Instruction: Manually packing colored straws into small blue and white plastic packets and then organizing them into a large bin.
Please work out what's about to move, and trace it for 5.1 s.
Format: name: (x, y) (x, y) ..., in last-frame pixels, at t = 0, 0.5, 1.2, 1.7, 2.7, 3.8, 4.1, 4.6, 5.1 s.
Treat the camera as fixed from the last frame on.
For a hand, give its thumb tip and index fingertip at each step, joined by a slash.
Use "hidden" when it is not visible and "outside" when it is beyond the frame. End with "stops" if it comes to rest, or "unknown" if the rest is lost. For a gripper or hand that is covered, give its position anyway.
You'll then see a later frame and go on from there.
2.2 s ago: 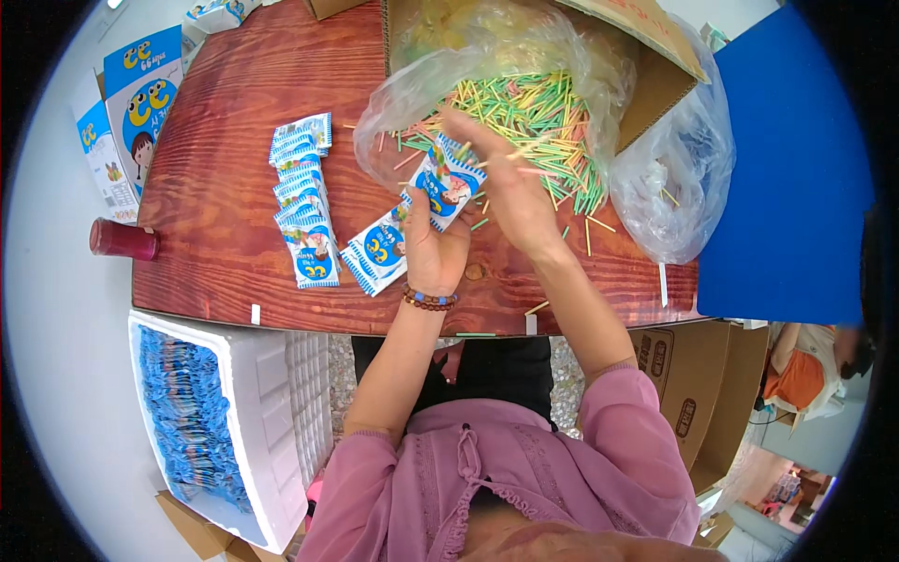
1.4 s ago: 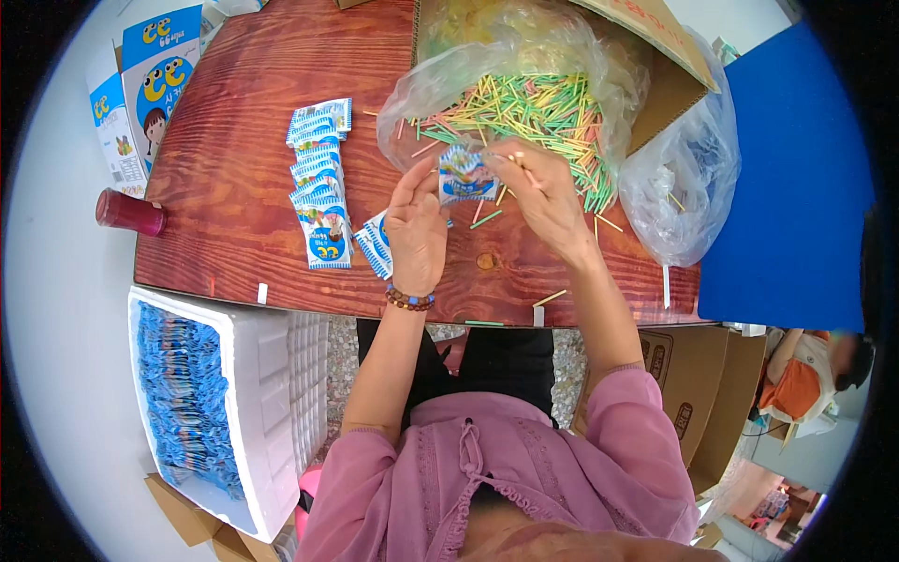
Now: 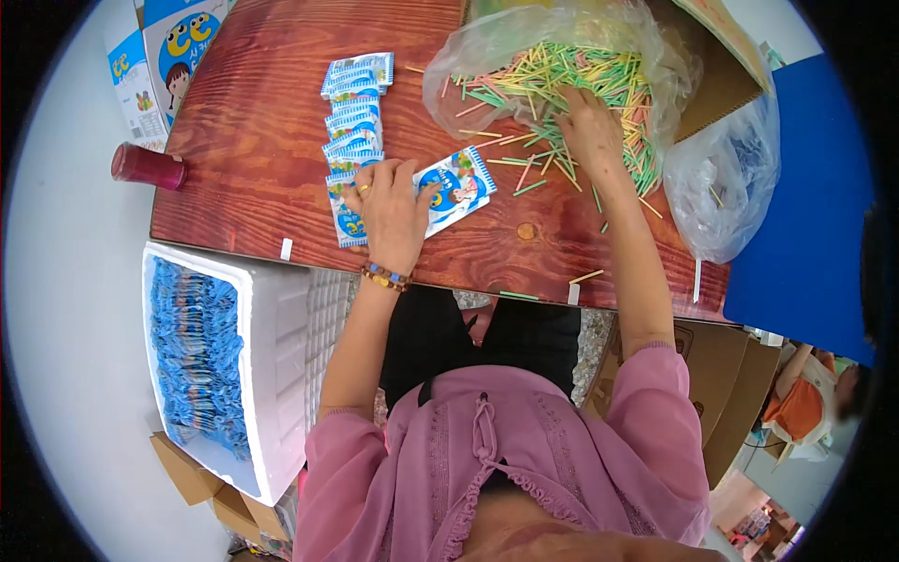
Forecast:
blue and white packet: (452, 190) (477, 179) (523, 165) (522, 175) (508, 188) (495, 186) (492, 184) (500, 190) (525, 199)
left hand: (429, 185)/(414, 164) (426, 181)/(416, 176) (450, 170)/(453, 163) (433, 167)/(451, 168) (438, 196)/(456, 189) (432, 199)/(450, 191) (430, 199)/(448, 191) (433, 203)/(451, 195) (446, 202)/(462, 195)
right hand: (564, 106)/(569, 92) (474, 158)/(472, 142) (493, 166)/(483, 158) (548, 179)/(545, 166) (517, 92)/(514, 65) (525, 61)/(525, 53) (523, 51)/(513, 37) (532, 67)/(521, 53) (559, 94)/(559, 73)

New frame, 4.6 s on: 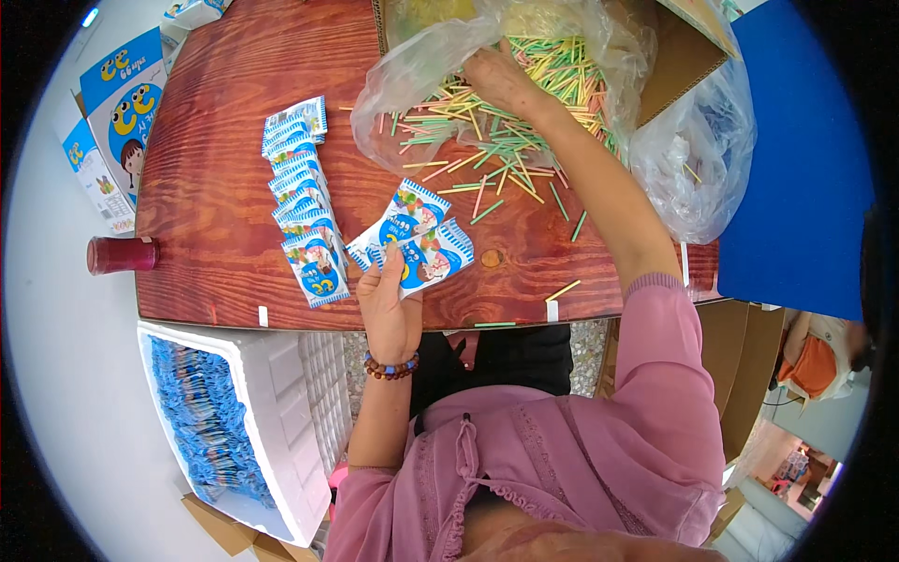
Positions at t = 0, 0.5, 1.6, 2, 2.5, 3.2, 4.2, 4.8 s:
blue and white packet: (430, 256) (444, 259) (454, 263) (466, 251) (490, 226) (481, 211) (463, 235) (456, 245)
bunch of colored straws: hidden hidden hidden (572, 122) (561, 185) (532, 188) (479, 208) hidden
left hand: (386, 252)/(404, 239) (399, 250)/(414, 238) (413, 256)/(420, 240) (422, 242)/(437, 232) (447, 213)/(462, 205) (447, 204)/(459, 193) (417, 230)/(439, 210) (420, 230)/(430, 216)
right hand: (471, 76)/(458, 63) (504, 100)/(501, 76) (525, 121)/(526, 108) (563, 116)/(550, 105) (572, 182)/(553, 171) (529, 198)/(515, 152) (544, 210)/(545, 208) (486, 230)/(479, 204)

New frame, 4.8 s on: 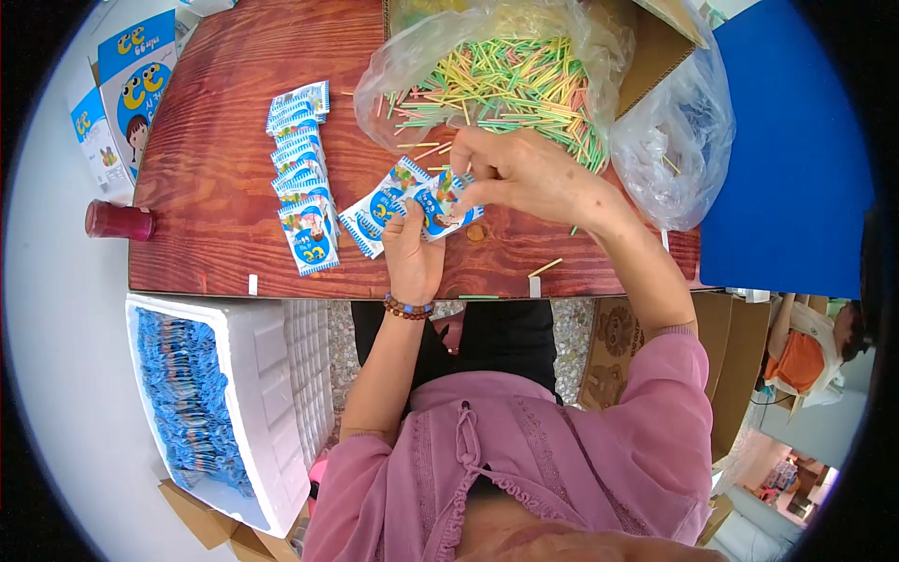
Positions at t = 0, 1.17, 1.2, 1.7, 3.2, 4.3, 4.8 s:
blue and white packet: (444, 205) (396, 225) (386, 229) (310, 233) stops
blue and white packet: (385, 204) (385, 204) (385, 204) (385, 204) (428, 216) (451, 231) (456, 240)
left hand: (410, 201)/(421, 189) (398, 237)/(398, 223) (388, 240)/(386, 226) (325, 251)/(286, 236) (407, 207)/(410, 199) (434, 214)/(443, 212) (436, 219)/(445, 214)
right hand: (473, 192)/(466, 169) (410, 211)/(417, 210) (397, 213)/(407, 215) (341, 197)/(348, 186) (487, 193)/(484, 193) (546, 123)/(538, 110) (548, 90)/(534, 77)

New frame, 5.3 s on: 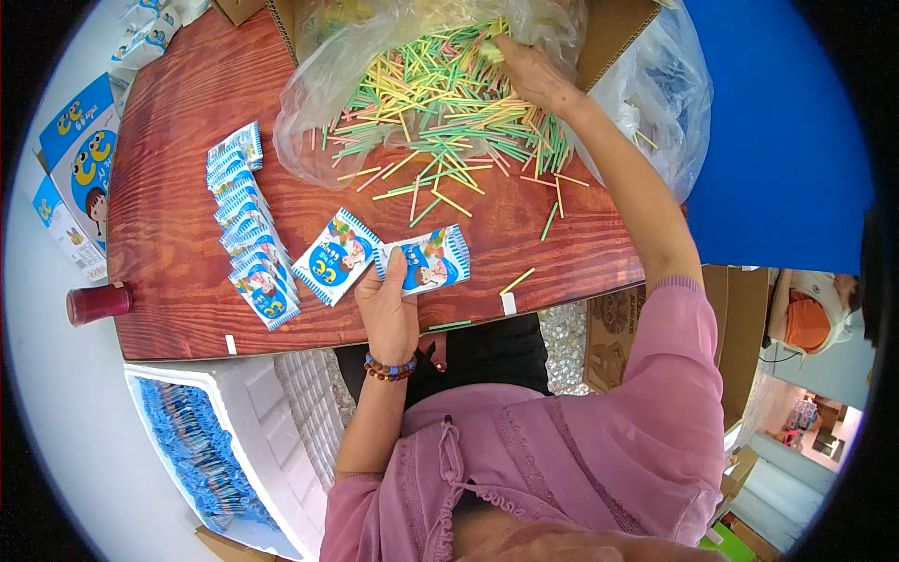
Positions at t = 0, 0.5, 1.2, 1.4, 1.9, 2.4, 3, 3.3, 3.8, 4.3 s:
blue and white packet: (426, 261) (407, 216) (407, 202) (411, 194) (413, 175) (411, 163) (394, 165) (406, 174) (454, 199) (382, 240)
bunch of colored straws: (492, 52) (500, 111) (467, 164) (449, 158) (453, 149) (444, 140) hidden hidden hidden hidden
left hand: (394, 255)/(403, 248) (373, 223)/(385, 215) (374, 207)/(389, 194) (380, 198)/(394, 184) (380, 183)/(402, 154) (375, 178)/(399, 148) (367, 179)/(381, 152) (383, 181)/(408, 154) (405, 217)/(373, 172) (387, 259)/(374, 237)
right hand: (505, 70)/(491, 56) (482, 106)/(460, 104) (445, 165)/(413, 153) (459, 144)/(417, 124) (449, 149)/(416, 114) (453, 133)/(411, 105) (469, 119)/(443, 102) (453, 161)/(437, 159) (483, 200)/(484, 197) (410, 230)/(415, 224)

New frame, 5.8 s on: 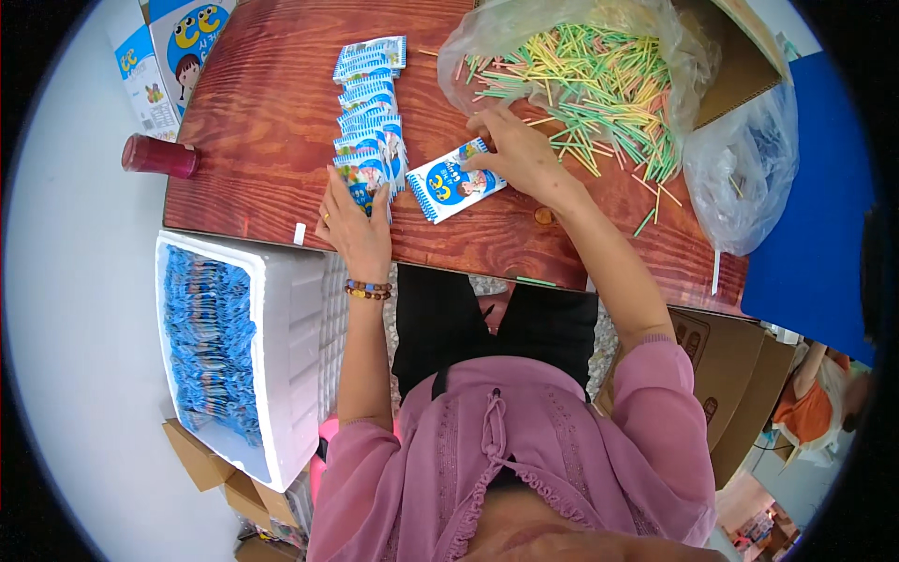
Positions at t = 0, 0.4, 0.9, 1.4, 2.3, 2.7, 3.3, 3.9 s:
blue and white packet: (455, 180) (457, 173) (485, 160) (508, 171) (535, 188) (536, 203) stops
left hand: (382, 190)/(329, 170) (378, 192)/(328, 170) (467, 163)/(464, 151) (471, 167)/(472, 156) (485, 169)/(493, 163) (484, 189)/(491, 181) stops
right hand: (472, 153)/(479, 134) (477, 142)/(476, 140) (505, 155)/(497, 143) (523, 171)/(522, 172) (537, 214)/(540, 196) (625, 120)/(626, 99) (625, 118)/(623, 101) (639, 99)/(635, 89)

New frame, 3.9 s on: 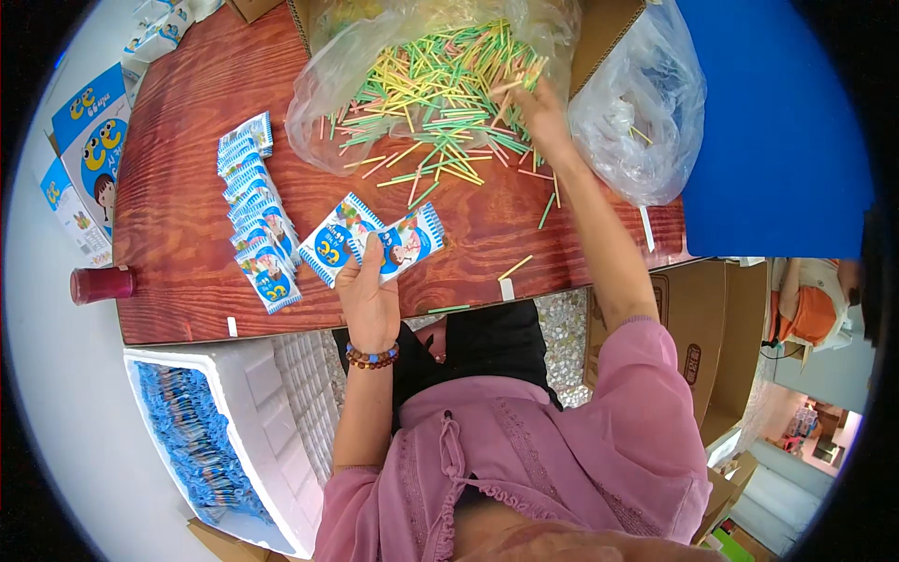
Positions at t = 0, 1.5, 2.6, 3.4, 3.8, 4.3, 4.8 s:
blue and white packet: (403, 242) (414, 193) (404, 176) (397, 164) (398, 159) (414, 198) (271, 279)
bunch of colored straws: (520, 79) (510, 132) (444, 140) hidden hidden hidden hidden
left hand: (370, 242)/(372, 234) (381, 192)/(400, 188) (376, 177)/(394, 159) (370, 177)/(390, 146) (361, 181)/(382, 147) (387, 214)/(349, 177) (273, 293)/(262, 282)
right hand: (510, 86)/(505, 77) (508, 128)/(502, 116) (453, 129)/(420, 118) (411, 124)/(377, 109) (429, 150)/(409, 138) (438, 175)/(420, 170) (269, 263)/(278, 251)

